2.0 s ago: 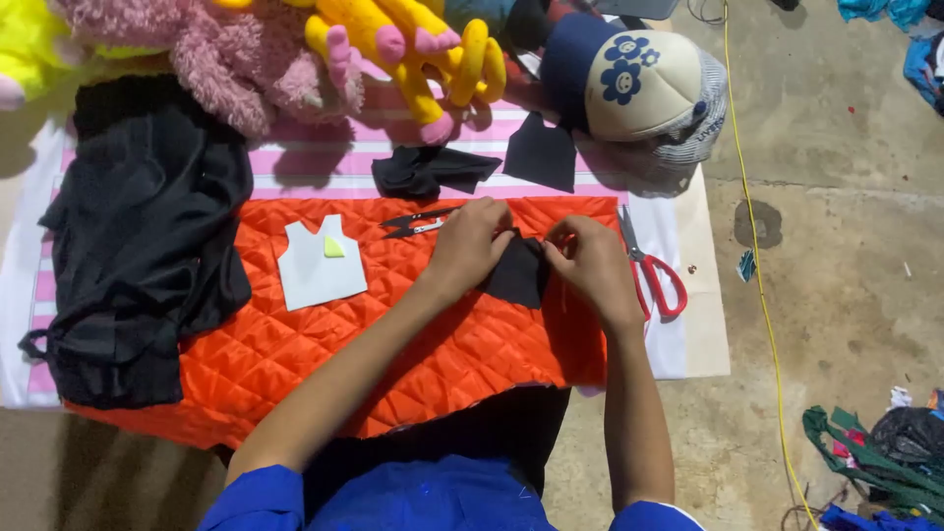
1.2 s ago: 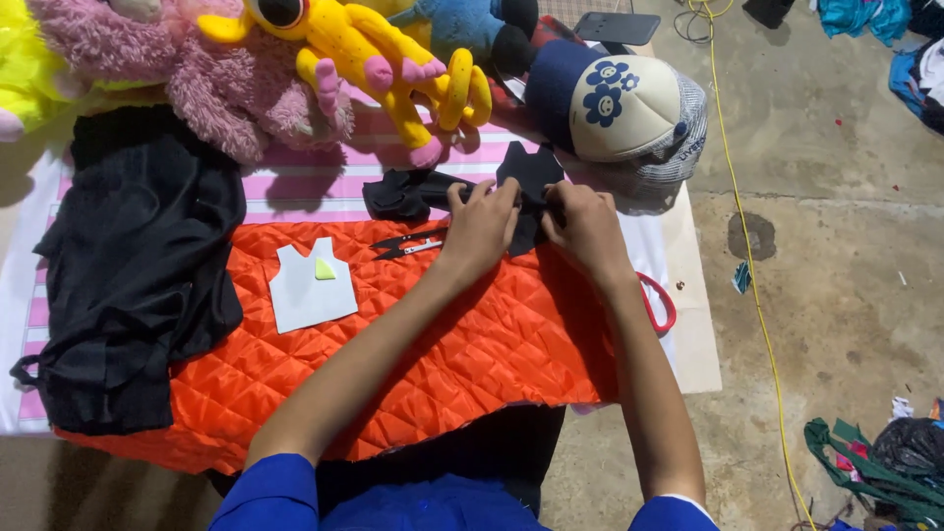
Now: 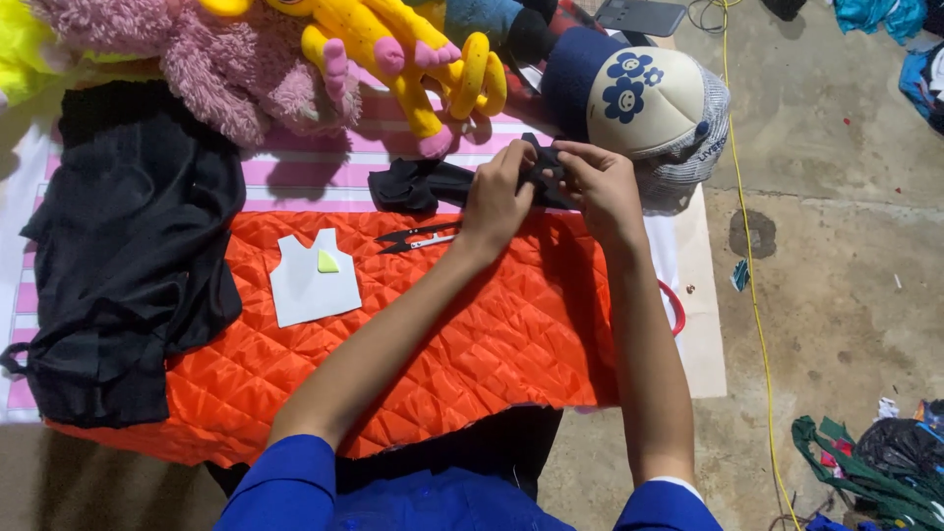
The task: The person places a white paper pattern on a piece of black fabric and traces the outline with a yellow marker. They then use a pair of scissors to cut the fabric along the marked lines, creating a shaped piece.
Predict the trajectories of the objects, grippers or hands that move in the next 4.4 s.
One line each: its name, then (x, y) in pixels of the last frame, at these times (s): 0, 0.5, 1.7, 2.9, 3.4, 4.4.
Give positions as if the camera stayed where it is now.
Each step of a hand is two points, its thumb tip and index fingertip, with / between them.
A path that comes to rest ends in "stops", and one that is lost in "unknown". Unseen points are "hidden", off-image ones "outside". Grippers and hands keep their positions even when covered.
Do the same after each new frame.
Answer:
black vest-shaped fabric cutout: (546, 170) (537, 171) (552, 144) (537, 173) (529, 169) (530, 167)
left hand: (531, 182)/(536, 158) (537, 168)/(540, 160) (525, 127)/(537, 119) (539, 200)/(526, 183) (526, 204)/(518, 173) (526, 213)/(509, 182)
right hand: (560, 156)/(556, 144) (545, 179)/(550, 156) (587, 149)/(578, 122) (552, 199)/(553, 185) (543, 197)/(537, 165) (541, 193)/(530, 162)

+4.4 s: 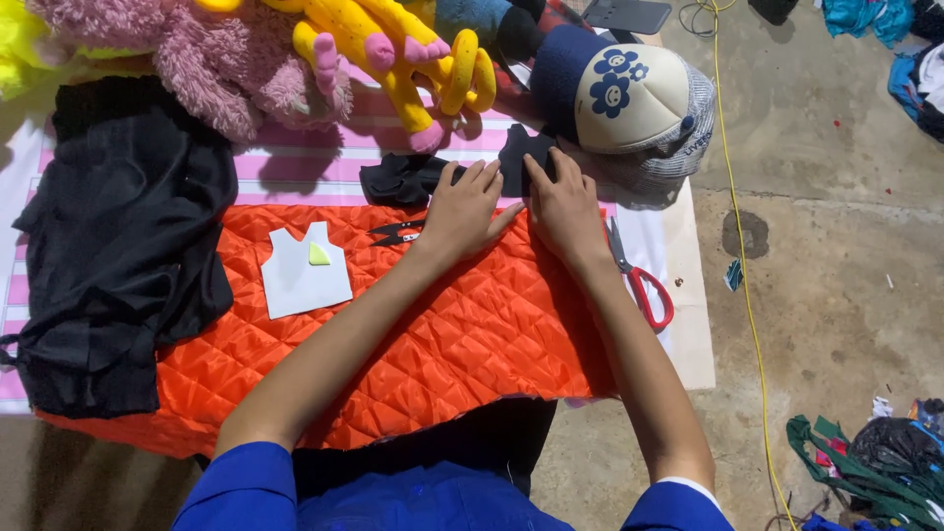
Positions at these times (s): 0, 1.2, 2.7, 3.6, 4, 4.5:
long black fabric scrap: (406, 178) (427, 173) (393, 172) (422, 255) (422, 245) (416, 296)
left hand: (521, 206)/(504, 176) (428, 202)/(420, 199) (378, 202)/(371, 188) (375, 229)/(393, 231) (375, 239)/(386, 220) (442, 273)/(410, 183)
right hand: (535, 186)/(525, 156) (454, 211)/(460, 206) (410, 182)/(402, 169) (506, 210)/(477, 185) (503, 191)/(490, 172) (449, 224)/(451, 191)

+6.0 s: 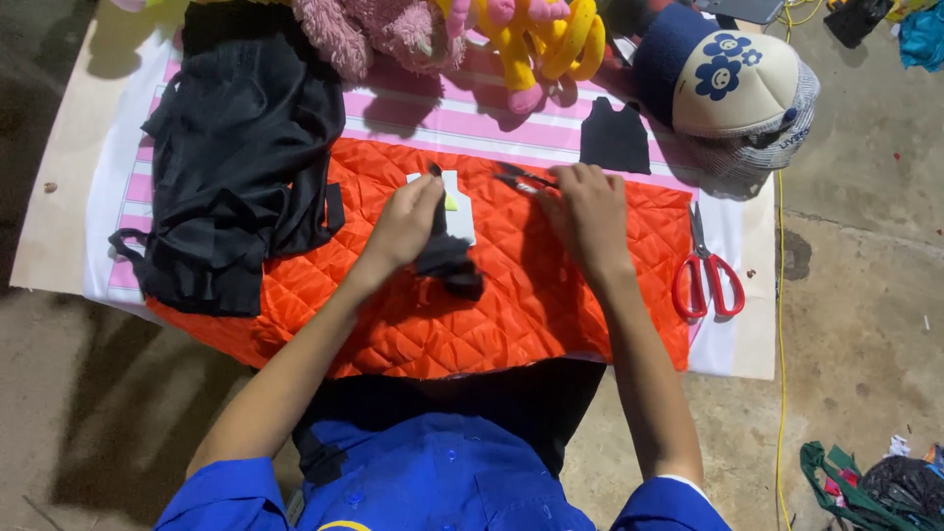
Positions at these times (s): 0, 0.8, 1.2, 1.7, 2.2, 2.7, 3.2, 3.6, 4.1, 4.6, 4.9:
long black fabric scrap: (444, 251) (459, 287) (513, 245) (514, 246) (494, 253) (499, 261) (508, 200) (508, 255) (522, 153) (494, 186) (495, 204)
white paper vest pattern: (454, 215) (498, 219) (619, 220) (639, 240) stops
yellow tailor's chalk: (450, 202) (503, 199) (632, 199) (635, 224) stops
black and silver thread snips: (527, 181) (595, 222) stops
left hand: (439, 186)/(443, 209) (497, 242)/(484, 202) (550, 181)/(565, 177) (521, 173)/(541, 164) (495, 225)/(511, 200) (478, 230)/(497, 221) (486, 240)/(488, 230) (476, 255)/(491, 248) (490, 175)/(507, 160) (461, 242)/(467, 232) (463, 280)/(461, 277)
right hand: (541, 195)/(548, 178) (500, 211)/(514, 198) (622, 209)/(635, 194) (548, 232)/(543, 223) (535, 231)/(536, 223) (541, 230)/(533, 228) (544, 242)/(538, 232) (553, 270)/(544, 257) (568, 198)/(576, 184) (531, 253)/(536, 246) (533, 299)/(527, 287)

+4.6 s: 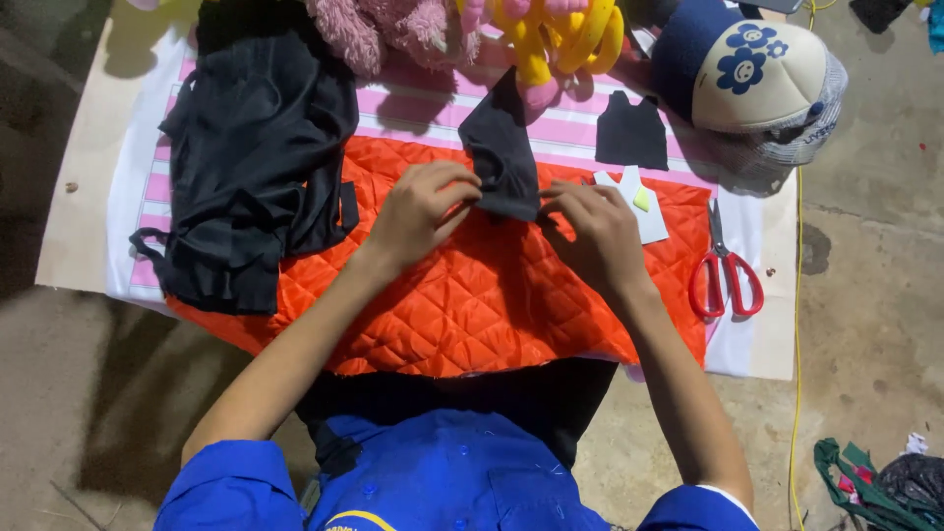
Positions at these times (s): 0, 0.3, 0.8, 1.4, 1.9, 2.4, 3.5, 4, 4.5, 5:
long black fabric scrap: (503, 150) (503, 169) (505, 181) (490, 168) stops
white paper vest pattern: (633, 209) (633, 209) (638, 200) (662, 207) (556, 181) (490, 194) (486, 206) (481, 202) (475, 211) (478, 217)
yellow tailor's chalk: (642, 199) (642, 199) (650, 198) (659, 197) (566, 188) (535, 200) (534, 239) hidden hidden hidden
left hand: (469, 206)/(476, 195) (471, 246)/(469, 242) (525, 257)/(495, 244) (610, 219)/(588, 187) (512, 206)/(504, 161) (471, 228)/(481, 192) (467, 239)/(472, 215) (464, 274)/(478, 212) (465, 282)/(480, 210) (467, 284)/(480, 206)
right hand: (540, 218)/(546, 210) (541, 266)/(535, 253) (582, 208)/(593, 181) (632, 199)/(654, 190) (542, 195)/(553, 182) (525, 211)/(533, 198) (529, 253)/(522, 241) (483, 255)/(484, 250) (500, 241)/(484, 228) (492, 267)/(470, 246)

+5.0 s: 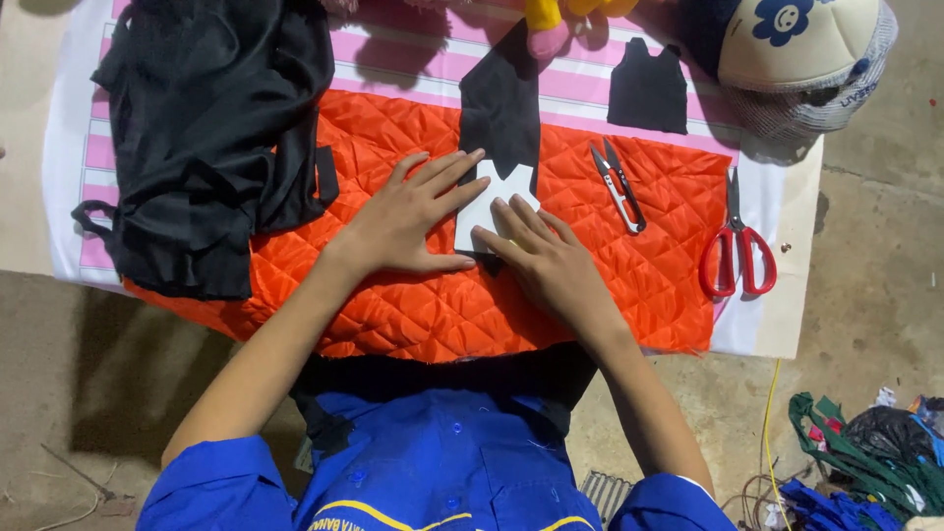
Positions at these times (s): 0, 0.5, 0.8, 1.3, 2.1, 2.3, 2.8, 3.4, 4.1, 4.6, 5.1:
left hand: (475, 272)/(490, 184) (472, 275)/(491, 182) (471, 276)/(491, 183) (470, 275)/(491, 187) (493, 253)/(496, 209) (489, 249)/(493, 214) (488, 246)/(505, 220) (483, 247)/(506, 222) (482, 252)/(513, 221) (481, 250)/(519, 205) (483, 250)/(520, 205)
right hand: (503, 253)/(479, 229) (517, 261)/(483, 242) (516, 259)/(479, 240) (510, 259)/(476, 239) (550, 219)/(525, 195) (547, 217)/(525, 200) (546, 219)/(522, 195) (542, 228)/(519, 209) (531, 167)/(534, 165) (537, 160)/(543, 166) (529, 164)/(539, 172)

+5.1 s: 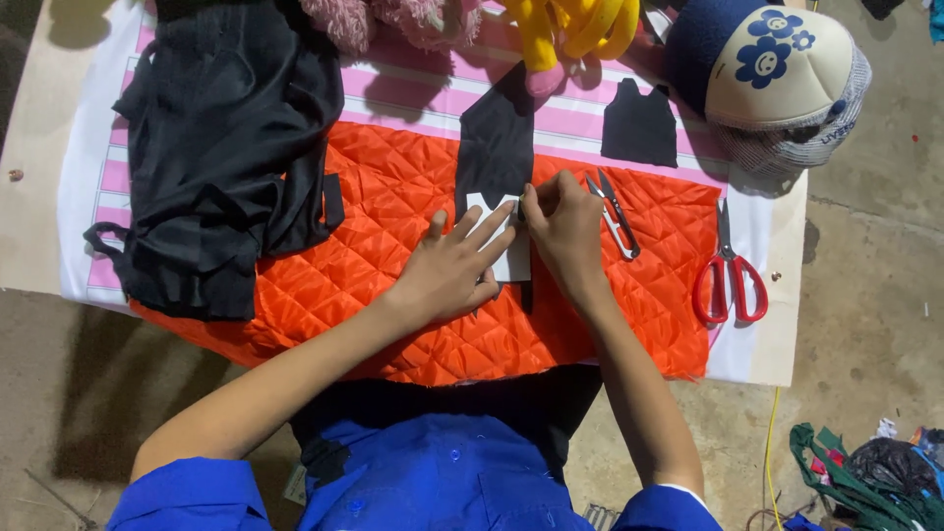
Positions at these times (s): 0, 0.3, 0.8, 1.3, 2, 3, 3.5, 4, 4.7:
yellow tailor's chalk: (522, 208) (523, 209) (522, 220) (519, 211) (521, 220) (517, 225) (528, 223) (508, 186) (508, 193)
right hand: (528, 189)/(537, 197) (526, 199)/(535, 206) (525, 212)/(537, 215) (528, 192)/(536, 201) (524, 215)/(533, 218) (519, 211)/(531, 218) (540, 220)/(545, 219) (516, 187)/(511, 171) (519, 192)/(511, 181)

